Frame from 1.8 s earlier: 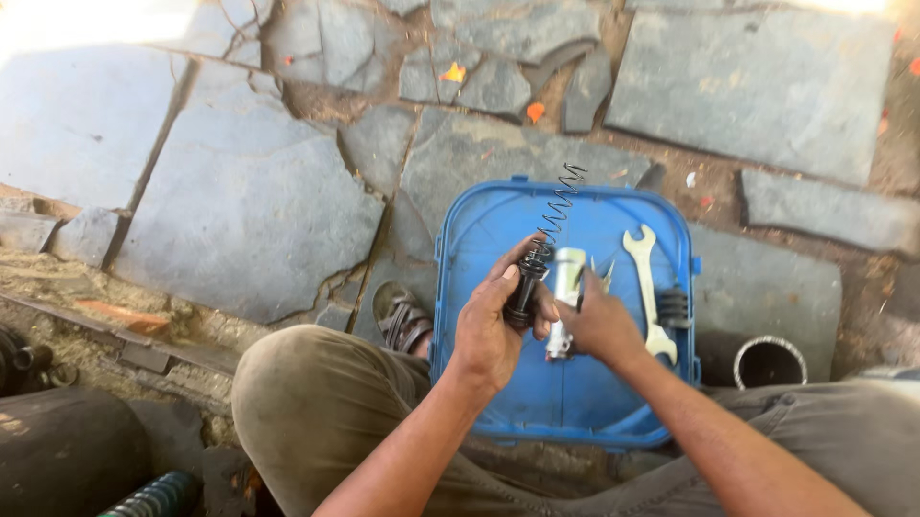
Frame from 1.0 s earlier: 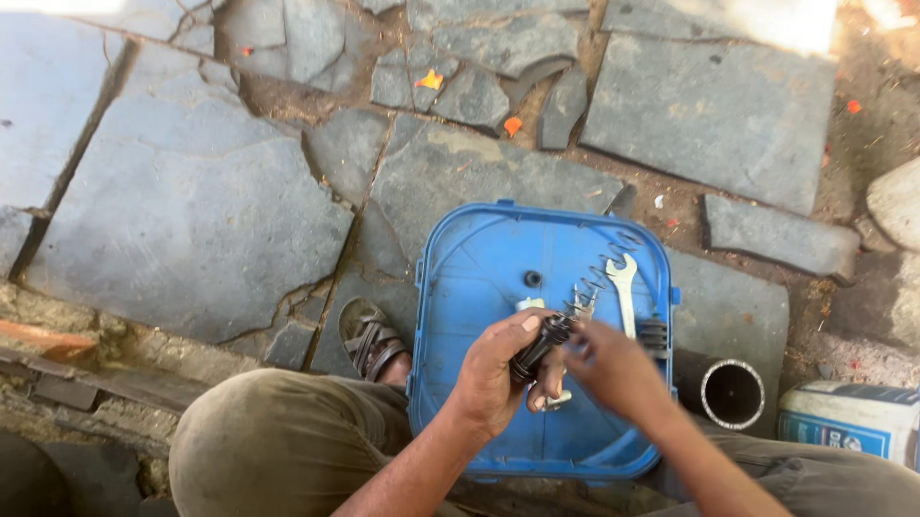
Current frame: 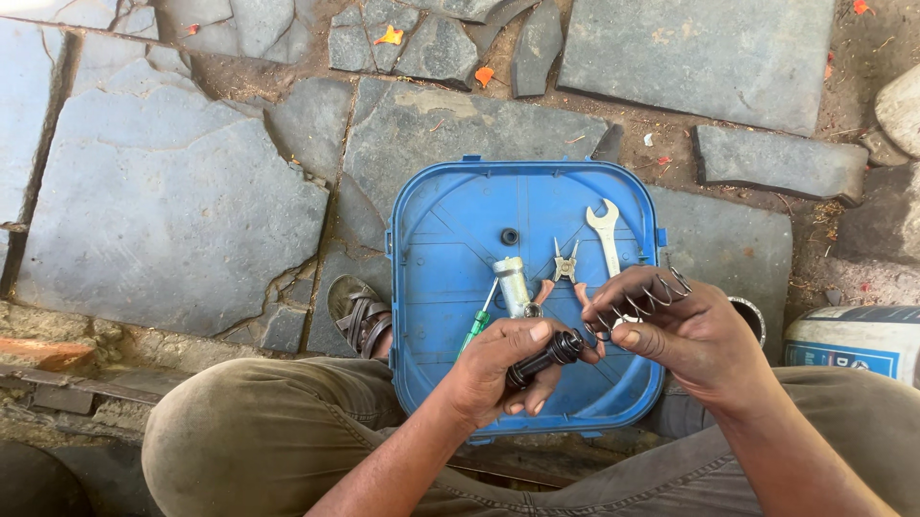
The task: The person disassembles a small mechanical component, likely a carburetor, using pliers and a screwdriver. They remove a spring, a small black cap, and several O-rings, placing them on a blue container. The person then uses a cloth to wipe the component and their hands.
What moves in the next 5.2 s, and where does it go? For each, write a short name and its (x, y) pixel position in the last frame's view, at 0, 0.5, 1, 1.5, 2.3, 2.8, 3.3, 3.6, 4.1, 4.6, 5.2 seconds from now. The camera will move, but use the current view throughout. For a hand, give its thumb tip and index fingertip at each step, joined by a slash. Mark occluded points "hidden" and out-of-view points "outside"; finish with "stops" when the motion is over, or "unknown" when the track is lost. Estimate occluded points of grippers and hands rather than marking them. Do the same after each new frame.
black piston with rubber seals: (543, 360) (573, 342) (539, 339) (540, 334) (544, 327) (539, 330) (533, 328) (523, 323) (520, 322) (522, 323) (530, 321)
metal coil spring: (640, 303) (659, 314) (660, 321) (614, 355) hidden hidden hidden (579, 361) (591, 368) (598, 369) (596, 358)
left hand: (539, 315)/(588, 356) (562, 352)/(585, 327) (567, 360)/(548, 311) (534, 341)/(535, 303) (526, 330)/(539, 288) (522, 333)/(536, 292) (511, 325)/(526, 288) (493, 314)/(507, 288) (489, 312)/(502, 284) (490, 315)/(512, 291) (518, 319)/(527, 286)
right hand: (619, 333)/(604, 310) (623, 345)/(621, 319) (636, 350)/(621, 309) (600, 381)/(586, 324) (572, 372)/(552, 329) (566, 369)/(552, 332) (565, 373)/(561, 339) (560, 377)/(559, 333) (560, 382)/(569, 336) (565, 381)/(574, 339) (577, 366)/(580, 338)

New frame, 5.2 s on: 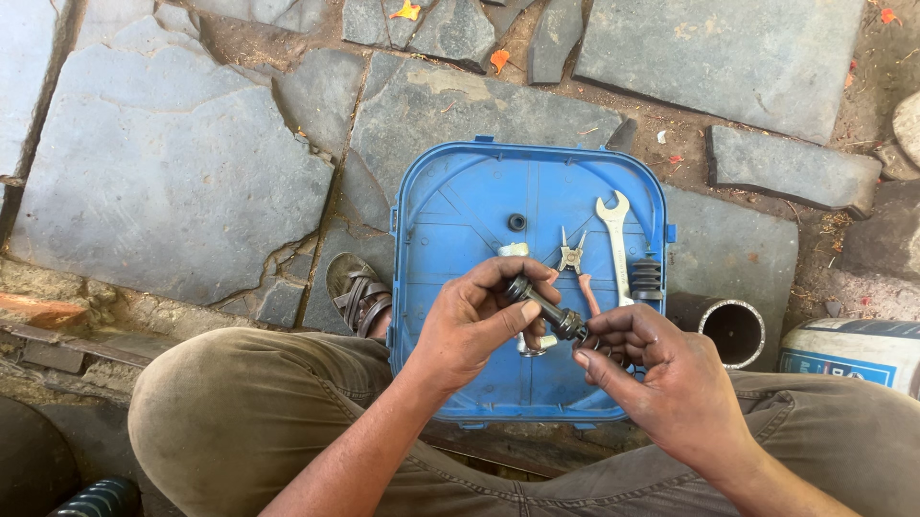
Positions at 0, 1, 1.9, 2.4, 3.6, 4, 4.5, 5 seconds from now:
black piston with rubber seals: (546, 309) (548, 313) (544, 310) (549, 309) (556, 316) (566, 315) (570, 322) (572, 323)
metal coil spring: (607, 352) (602, 351) (608, 356) (608, 358) (603, 362) (606, 386) (609, 420) (609, 410)
left hand: (535, 306)/(546, 274) (536, 310)/(548, 280) (542, 325)/(548, 273) (557, 346)/(552, 262) (550, 312)/(565, 271) (546, 310)/(567, 264) (543, 311)/(573, 274) (545, 314)/(569, 277)
right hand: (587, 358)/(592, 331) (584, 361)/(587, 324) (586, 364)/(585, 325) (582, 363)/(583, 325) (554, 358)/(569, 316) (568, 352)/(559, 309) (594, 353)/(555, 365) (601, 345)/(553, 354)

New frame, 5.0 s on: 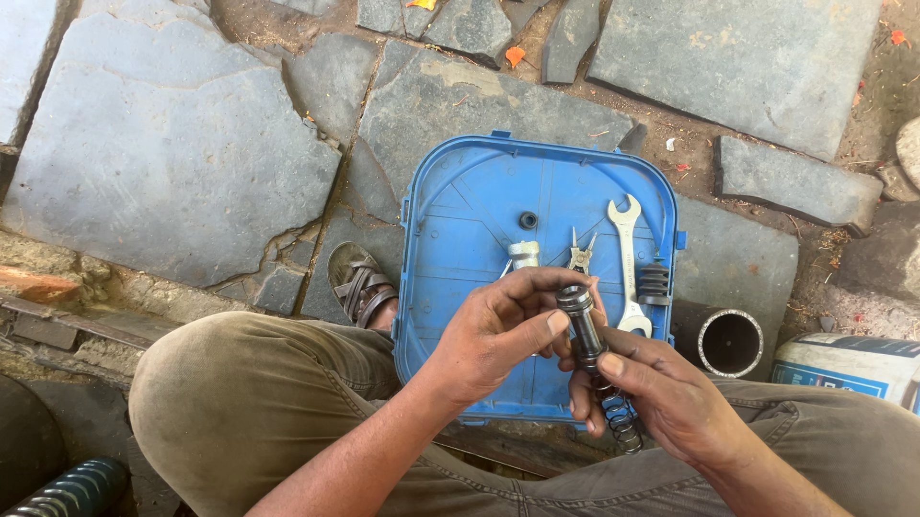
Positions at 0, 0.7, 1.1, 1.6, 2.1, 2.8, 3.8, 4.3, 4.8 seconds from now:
black piston with rubber seals: (584, 329) (547, 302) (543, 297) (551, 340) (561, 377) (577, 434) (514, 297) (545, 321) (556, 349)
metal coil spring: (618, 416) (613, 400) (614, 398) (566, 350) (601, 399) (593, 447) (614, 322) hidden hidden
left hand: (559, 319)/(583, 283) (533, 283)/(538, 263) (530, 277)/(541, 261) (533, 351)/(563, 320) (570, 413)/(560, 383) (595, 463)/(591, 428) (550, 320)/(540, 290) (556, 349)/(574, 267) (552, 372)/(591, 283)
right hand: (613, 351)/(562, 359) (605, 347)/(561, 367) (597, 351)/(565, 367) (580, 360)/(570, 376) (574, 422)/(588, 395) (611, 484)/(636, 456) (591, 332)/(609, 275) (597, 348)/(598, 284) (576, 379)/(580, 332)

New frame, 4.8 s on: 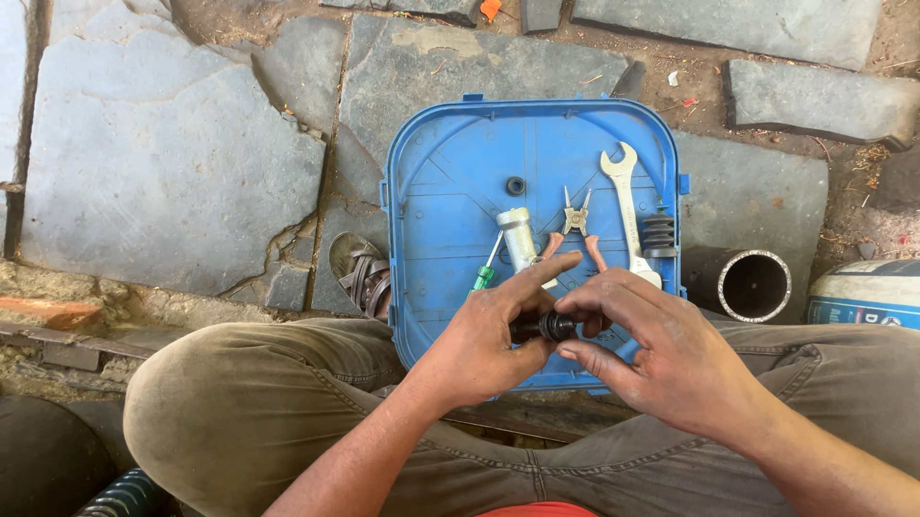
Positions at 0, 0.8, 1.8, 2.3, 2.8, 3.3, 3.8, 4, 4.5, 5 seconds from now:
small round cap: (575, 326) (578, 324) (611, 304) (592, 306) (571, 330) (568, 330) (566, 332) (567, 331) (568, 330) (566, 324)
left hand: (543, 351)/(573, 254) (541, 350)/(575, 260) (534, 344)/(569, 256) (533, 342)/(570, 261) (546, 346)/(576, 270) (546, 346)/(574, 273) (546, 346)/(574, 273) (545, 347)/(572, 274) (552, 340)/(575, 279) (542, 329)/(570, 279)
right hand: (564, 357)/(565, 308) (584, 351)/(573, 305) (619, 327)/(604, 287) (600, 333)/(586, 291) (579, 352)/(568, 305) (580, 351)/(571, 311) (573, 355)/(570, 318) (574, 355)/(565, 321) (575, 350)/(571, 316) (568, 336)/(565, 307)

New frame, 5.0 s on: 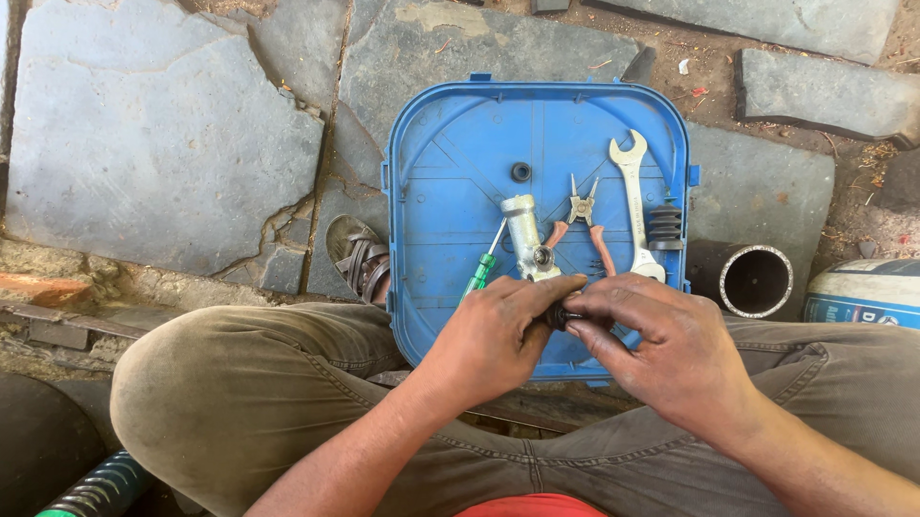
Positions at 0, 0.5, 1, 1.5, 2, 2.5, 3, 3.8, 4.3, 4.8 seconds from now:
black piston with rubber seals: (556, 316) (555, 313) (553, 308) (551, 301) (558, 301) (544, 320) (530, 320) (533, 335) (540, 324) (563, 312)
left hand: (549, 323)/(579, 273) (536, 316)/(575, 256) (555, 320)/(580, 256) (558, 323)/(581, 267) (553, 316)/(554, 280) (541, 288)/(551, 285) (514, 265)/(543, 278) (527, 264)/(531, 316) (541, 267)/(551, 289) (557, 318)/(557, 299)
right hand: (576, 331)/(574, 302) (569, 324)/(569, 301) (587, 325)/(588, 300) (594, 321)/(589, 293) (589, 322)/(587, 290) (576, 325)/(580, 299) (567, 334)/(576, 315) (540, 374)/(543, 309) (559, 353)/(563, 309) (582, 333)/(570, 292)

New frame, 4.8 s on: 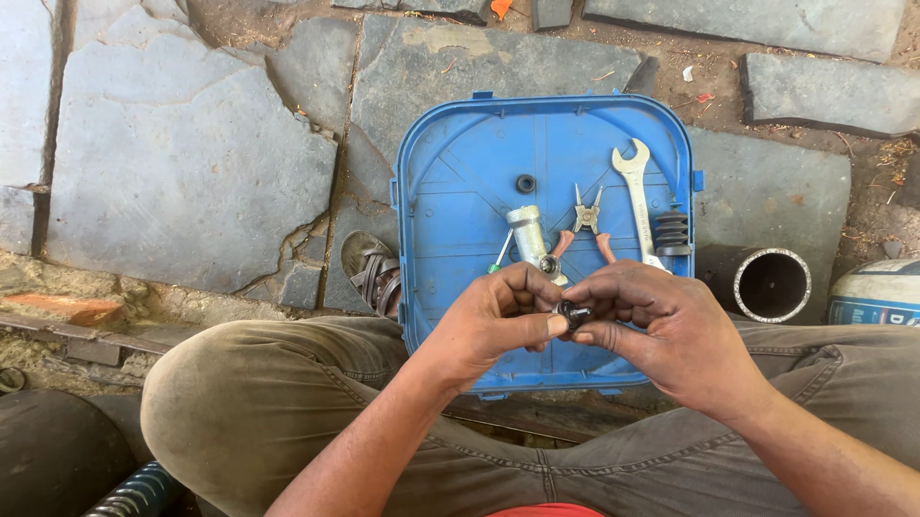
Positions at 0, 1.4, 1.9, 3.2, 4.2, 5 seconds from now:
small round cap: (581, 314) (579, 312) (585, 323) (611, 297) (581, 317) (578, 326)
left hand: (559, 321)/(559, 303) (553, 309)/(561, 301) (559, 332)/(565, 308) (551, 311)/(556, 291) (555, 320)/(562, 300) (540, 306)/(555, 305)
right hand: (584, 336)/(572, 297) (585, 330)/(580, 292) (589, 347)/(587, 308) (623, 294)/(601, 284) (585, 342)/(582, 304) (568, 355)/(571, 306)

